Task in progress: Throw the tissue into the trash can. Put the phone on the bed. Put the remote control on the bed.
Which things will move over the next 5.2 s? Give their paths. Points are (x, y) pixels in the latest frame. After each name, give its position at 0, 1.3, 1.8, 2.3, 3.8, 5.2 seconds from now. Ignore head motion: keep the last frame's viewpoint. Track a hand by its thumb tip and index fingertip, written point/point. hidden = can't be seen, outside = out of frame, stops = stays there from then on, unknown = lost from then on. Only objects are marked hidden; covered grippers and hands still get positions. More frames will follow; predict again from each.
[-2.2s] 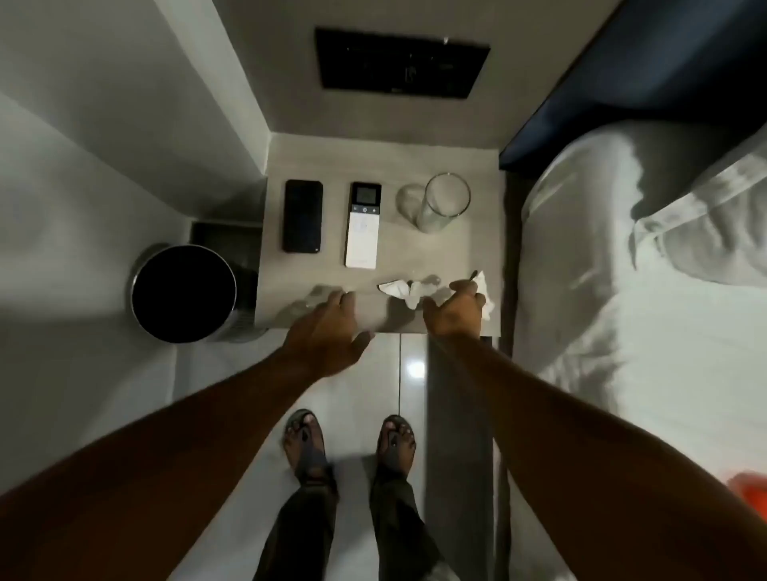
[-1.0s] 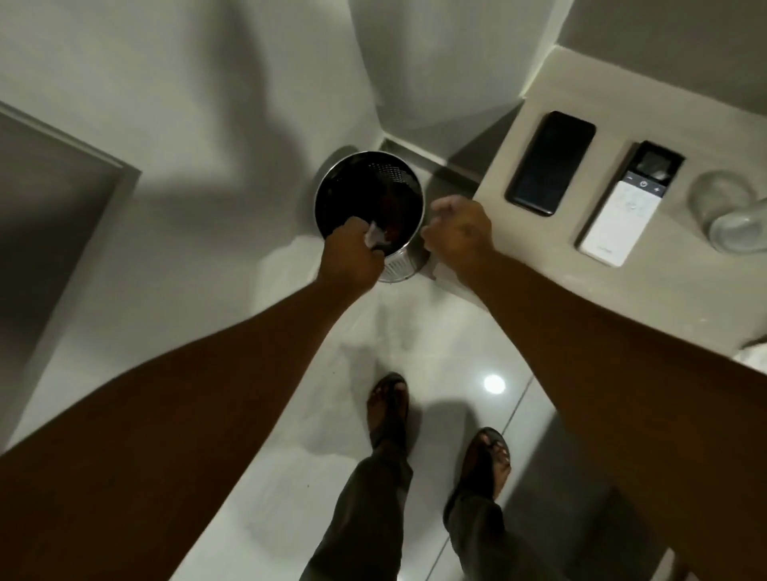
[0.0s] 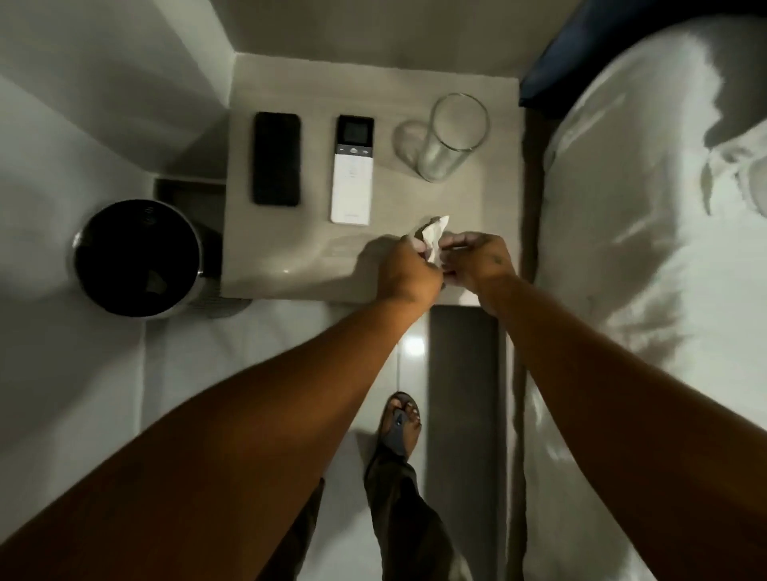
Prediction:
crumpled white tissue: (433, 237) (156, 274) hidden hidden hidden hidden
black phone: (277, 159) (281, 157) (319, 179) (759, 264) (745, 271) (745, 271)
white and black remote control: (352, 170) (352, 170) (352, 170) (352, 170) (408, 215) (716, 362)
left hand: (425, 271)/(423, 255) (304, 193)/(254, 172) (312, 243)/(280, 181) (726, 303)/(724, 240) (454, 209)/(426, 200) (470, 164)/(480, 89)
right hand: (441, 260)/(438, 251) (279, 131)/(285, 113) (360, 148)/(358, 148) outside (407, 252)/(410, 251) (427, 198)/(457, 178)

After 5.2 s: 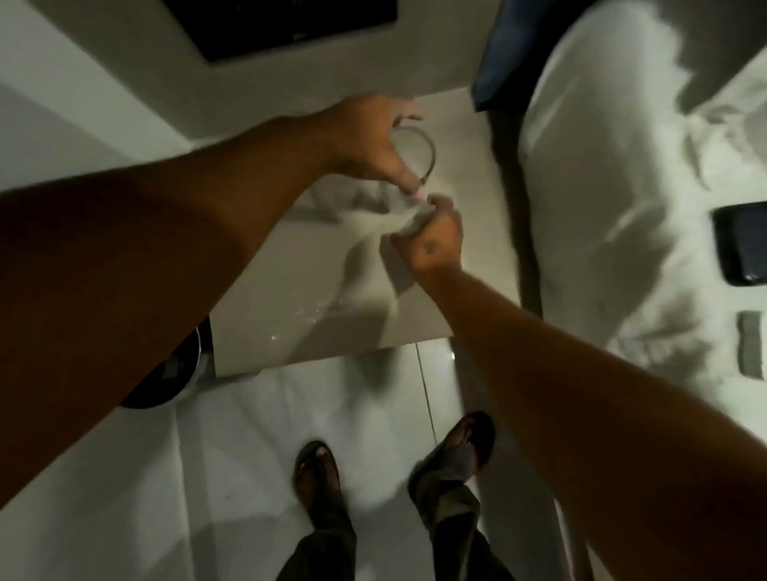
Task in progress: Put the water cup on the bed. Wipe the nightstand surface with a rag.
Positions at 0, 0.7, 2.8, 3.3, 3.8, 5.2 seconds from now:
clear drinking glass: (405, 177) (711, 171) outside hidden hidden hidden
orange-red rag: outside outside (546, 275) (477, 277) (363, 204) (338, 235)
left hand: (419, 195)/(416, 114) (681, 214)/outside (523, 193)/(533, 162) (331, 233)/(312, 203) (295, 238)/(280, 198) (288, 240)/(277, 203)
right hand: (393, 233)/(422, 205) (669, 266)/(738, 206) (551, 343)/(558, 334) (472, 276)/(495, 238) (341, 207)/(350, 167) (396, 182)/(410, 150)

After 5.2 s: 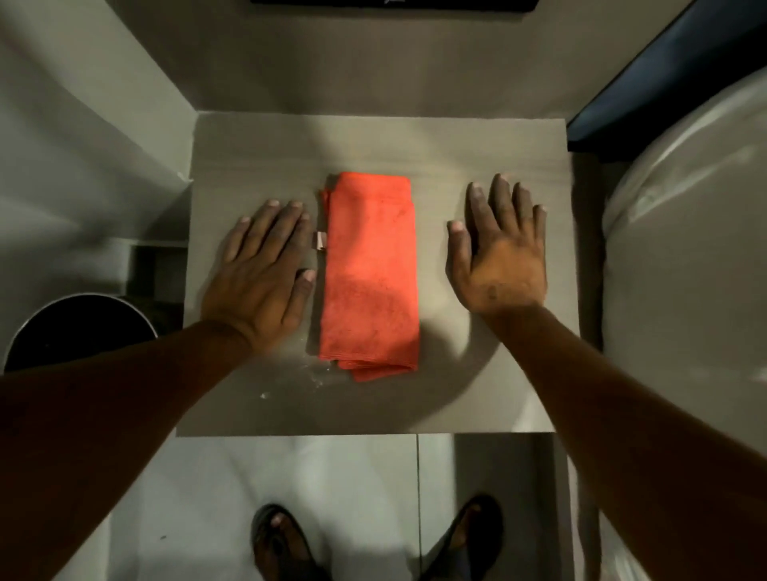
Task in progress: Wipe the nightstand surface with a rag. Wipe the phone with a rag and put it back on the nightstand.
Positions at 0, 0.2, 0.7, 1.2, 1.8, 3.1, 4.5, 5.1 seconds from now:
black phone: hidden hidden hidden hidden hidden hidden outside (361, 376)
orange-red rag: (370, 274) (370, 274) (256, 206) (303, 313) (388, 352) (293, 406) (393, 272) (393, 272)
left hand: (306, 270)/(299, 217) (305, 252)/(286, 202) (295, 209)/(272, 162) (332, 316)/(335, 261) (409, 350)/(422, 301) (325, 380)/(331, 313) outside (319, 332)/(385, 343)
right hand: (460, 223)/(480, 185) (459, 226)/(476, 185) (462, 224)/(478, 181) (464, 225)/(479, 182) (465, 224)/(479, 181) (465, 224)/(479, 181) outside (436, 271)/(443, 283)

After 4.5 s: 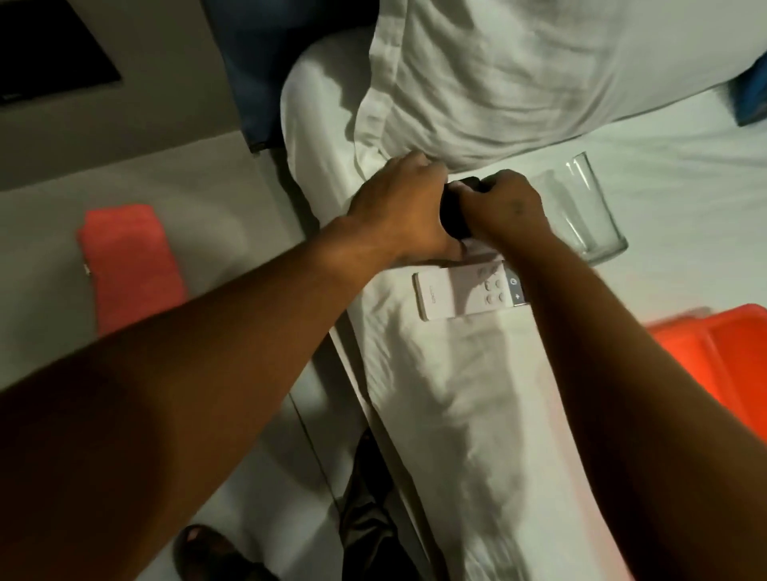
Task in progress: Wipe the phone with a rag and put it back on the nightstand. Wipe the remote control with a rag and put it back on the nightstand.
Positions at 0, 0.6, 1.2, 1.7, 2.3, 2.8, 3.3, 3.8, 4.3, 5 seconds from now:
black phone: (458, 207) (96, 334) (54, 313) (66, 358) outside (9, 300) (5, 302) (1, 303) stops
white and black remote control: (479, 290) (479, 290) (479, 290) (479, 290) (479, 290) (479, 290) (479, 290) (479, 279) (111, 306) (23, 302)
orange-red rag: (132, 270) (132, 270) (33, 354) (72, 336) (158, 300) (173, 298) (169, 294) (169, 294) (169, 294) (96, 360)
left hand: (470, 251)/(440, 189) (45, 323)/(107, 314) (32, 340)/(82, 326) (36, 341)/(81, 322) (32, 306)/outside (43, 305)/outside (388, 304)/(365, 249) (469, 322)/(452, 271) (110, 296)/(168, 286) (97, 347)/(122, 335)
right hand: (450, 177)/(467, 200) (117, 253)/(141, 261) (27, 366)/(27, 330) (23, 325)/(33, 297) (113, 293)/(140, 280) (139, 281)/(142, 268) (394, 223)/(396, 192) (516, 226)/(503, 258) (173, 218)/(183, 243) (72, 349)/(71, 317)

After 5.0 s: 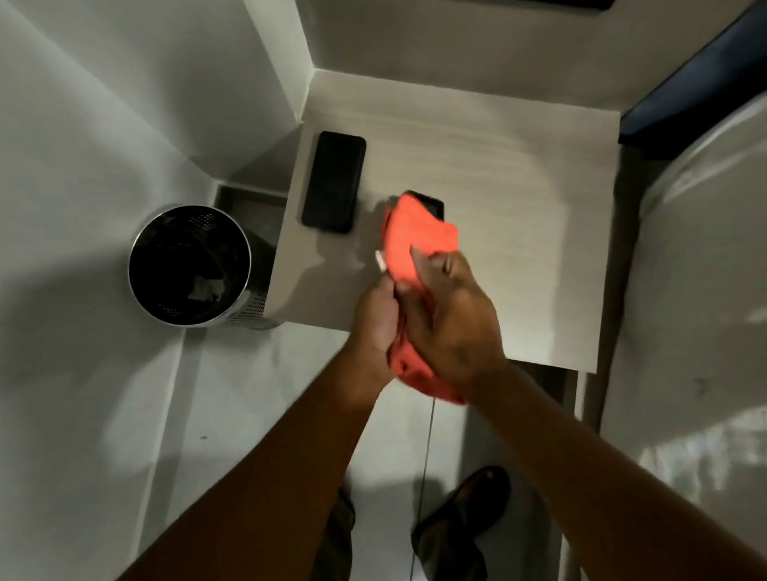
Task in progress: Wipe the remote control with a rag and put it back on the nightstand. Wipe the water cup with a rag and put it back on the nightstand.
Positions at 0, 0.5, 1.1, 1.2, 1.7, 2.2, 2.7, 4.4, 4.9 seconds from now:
white and black remote control: (419, 210) (448, 289) (421, 192) (420, 192) (412, 199) (409, 203) stops
clear drinking glass: outside outside outside outside outside outside outside (523, 262) (588, 209)
orange-red rag: (422, 294) (476, 238) (503, 290) (503, 290) (512, 292) (691, 347) (691, 347) (555, 313) (579, 339)
left hand: (407, 273)/(440, 277) (448, 258)/(480, 261) (447, 229)/(410, 232) (445, 229)/(400, 232) (450, 237)/(384, 229) outside outside (573, 216)/(559, 238) (628, 232)/(584, 197)
right hand: (407, 270)/(412, 235) (466, 207)/(472, 176) (494, 260)/(495, 243) (495, 262)/(497, 242) (513, 271)/(507, 242) outside outside (581, 249)/(547, 243) unknown

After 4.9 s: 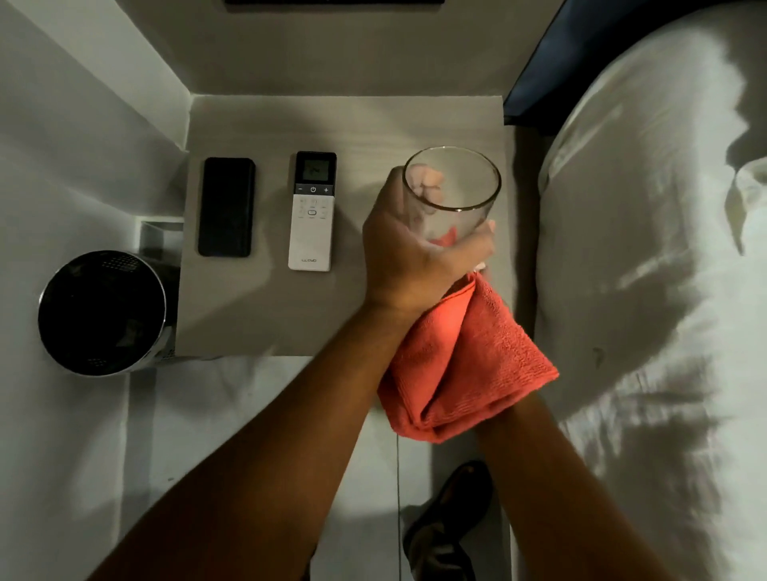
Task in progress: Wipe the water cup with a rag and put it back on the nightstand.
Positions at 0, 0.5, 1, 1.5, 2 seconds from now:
clear drinking glass: (448, 204) (398, 168) (400, 174) (400, 174) hidden
orange-red rag: (452, 334) (476, 354) (527, 328) outside outside
left hand: (483, 222)/(439, 193) (431, 191)/(398, 144) (427, 265)/(412, 264) outside outside

